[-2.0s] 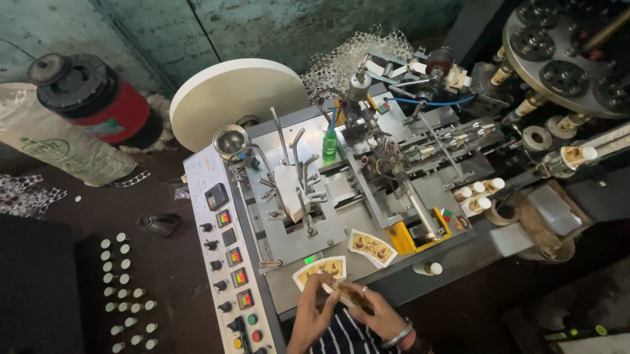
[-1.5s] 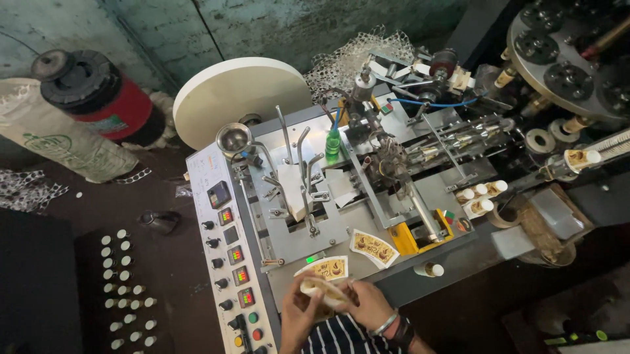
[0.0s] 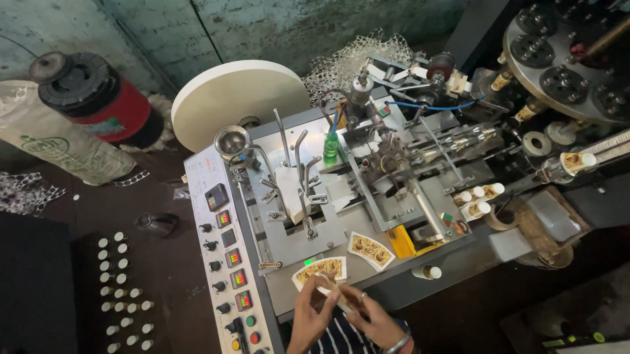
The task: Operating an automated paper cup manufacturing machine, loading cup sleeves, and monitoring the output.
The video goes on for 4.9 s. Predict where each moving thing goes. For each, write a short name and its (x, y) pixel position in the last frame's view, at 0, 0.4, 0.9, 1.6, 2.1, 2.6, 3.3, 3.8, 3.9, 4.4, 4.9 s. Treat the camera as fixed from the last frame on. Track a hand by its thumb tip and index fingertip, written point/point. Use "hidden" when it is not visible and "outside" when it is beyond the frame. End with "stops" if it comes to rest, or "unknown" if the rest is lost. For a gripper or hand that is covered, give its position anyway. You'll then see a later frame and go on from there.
stack of printed cup sleeves: (321, 270) (321, 270) (330, 273) (319, 273) (319, 273) (326, 282) (328, 275) (324, 270) (324, 270) (324, 270) (331, 280)
stack of printed cup sleeves: (371, 251) (371, 251) (375, 251) (373, 252) (373, 252) (373, 252) (375, 265) (354, 291) (353, 296) (336, 294) (331, 277)
thin bunch of cup sleeves: hidden hidden hidden (351, 292) (340, 303) (327, 279) hidden hidden hidden hidden hidden
left hand: (338, 295)/(330, 285) (329, 296)/(322, 282) (319, 290)/(305, 264) (348, 297)/(329, 262) (337, 301)/(328, 292) (321, 297)/(303, 270) (325, 294)/(307, 268) (352, 296)/(346, 271) (349, 294)/(345, 279) (336, 293)/(328, 274) (324, 283)/(311, 264)
right hand: (347, 314)/(341, 290) (338, 315)/(339, 299) (364, 268)/(372, 246) (359, 303)/(354, 278) (345, 325)/(338, 297) (340, 292)/(338, 266) (377, 286)/(383, 268) (360, 313)/(356, 287) (359, 315)/(355, 290) (348, 311)/(350, 294) (343, 288)/(344, 254)

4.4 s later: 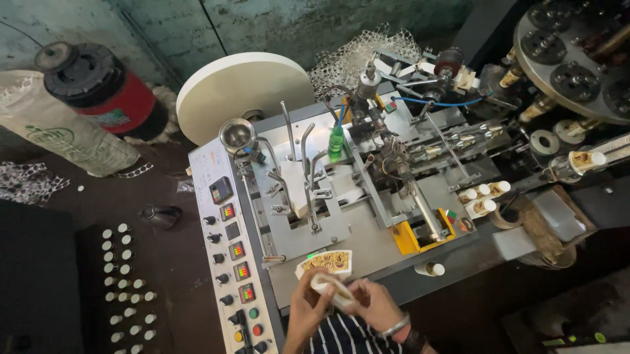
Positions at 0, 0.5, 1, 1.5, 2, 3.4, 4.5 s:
stack of printed cup sleeves: (326, 263) (329, 275) (328, 276) (330, 271) (330, 277) (351, 283) (351, 300)
stack of printed cup sleeves: (334, 290) (328, 273) (328, 274) (371, 246) (381, 245) (367, 248) (367, 248)
left hand: (333, 289)/(326, 270) (322, 279)/(309, 260) (316, 290)/(309, 257) (323, 288)/(301, 256) (325, 281)/(310, 261) (359, 291)/(341, 263) (343, 294)/(341, 261)
right hand: (346, 308)/(348, 291) (341, 284)/(343, 250) (338, 283)/(335, 254) (365, 268)/(381, 241) (370, 260)/(388, 236) (365, 301)/(384, 253) (365, 316)/(366, 292)

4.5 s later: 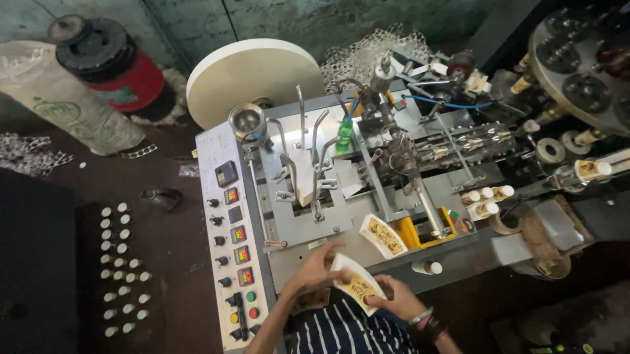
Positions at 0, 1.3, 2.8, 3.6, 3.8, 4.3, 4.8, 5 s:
stack of printed cup sleeves: (358, 284) (346, 271) (341, 281) (341, 276) (338, 275) (337, 275) (337, 267) (342, 267)
single printed cup sleeve: hidden hidden hidden hidden hidden (290, 279) (318, 301) (303, 295)
left hand: (347, 280)/(345, 248) (345, 276)/(333, 241) (333, 279)/(321, 261) (334, 271)/(321, 253) (330, 270)/(317, 256) (277, 279)/(276, 277) (306, 302)/(306, 298) (296, 299)/(297, 302)
right hand: (367, 302)/(368, 280) (348, 290)/(347, 281) (352, 281)/(353, 277) (352, 284)/(351, 273) (347, 281)/(351, 269) (347, 280)/(352, 269) (349, 274)/(351, 264) (351, 277)/(356, 261)

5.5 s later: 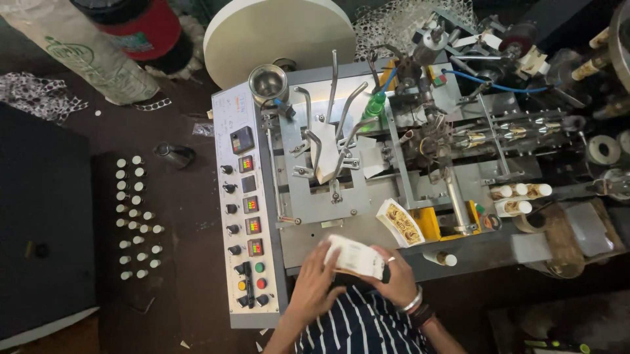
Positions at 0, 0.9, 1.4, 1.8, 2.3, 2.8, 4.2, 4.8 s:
stack of printed cup sleeves: (356, 258) (370, 255) (382, 282) (425, 202) (339, 120) (319, 154) stops
stack of printed cup sleeves: (401, 222) (401, 222) (401, 222) (401, 222) (401, 222) (390, 230) (384, 247) (374, 255)
left hand: (338, 285)/(332, 249) (371, 265)/(357, 238) (363, 278)/(376, 261) (336, 218)/(317, 199) (320, 290)/(316, 282) (331, 245)/(328, 235) (367, 258)/(375, 239) (376, 262)/(373, 246)
right hand: (363, 275)/(375, 246) (369, 280)/(394, 238) (410, 274)/(389, 273) (453, 210)/(427, 177) (370, 134)/(364, 136) (389, 223)/(393, 210) (393, 261)/(401, 234) (384, 268)/(393, 238)

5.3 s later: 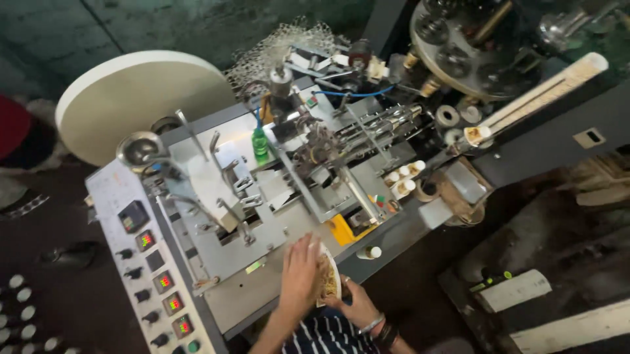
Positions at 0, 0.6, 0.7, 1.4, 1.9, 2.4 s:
stack of printed cup sleeves: (328, 275) (316, 281) (316, 286) (328, 271) (320, 279) (324, 274)
left hand: (324, 270)/(319, 241) (323, 281)/(311, 256) (320, 288)/(309, 259) (315, 285)/(315, 266) (321, 287)/(316, 272) (298, 271)/(283, 258)
right hand: (327, 302)/(331, 280) (318, 305)/(318, 290) (318, 301)/(321, 289) (340, 279)/(339, 253) (332, 288)/(342, 255) (354, 277)/(342, 256)

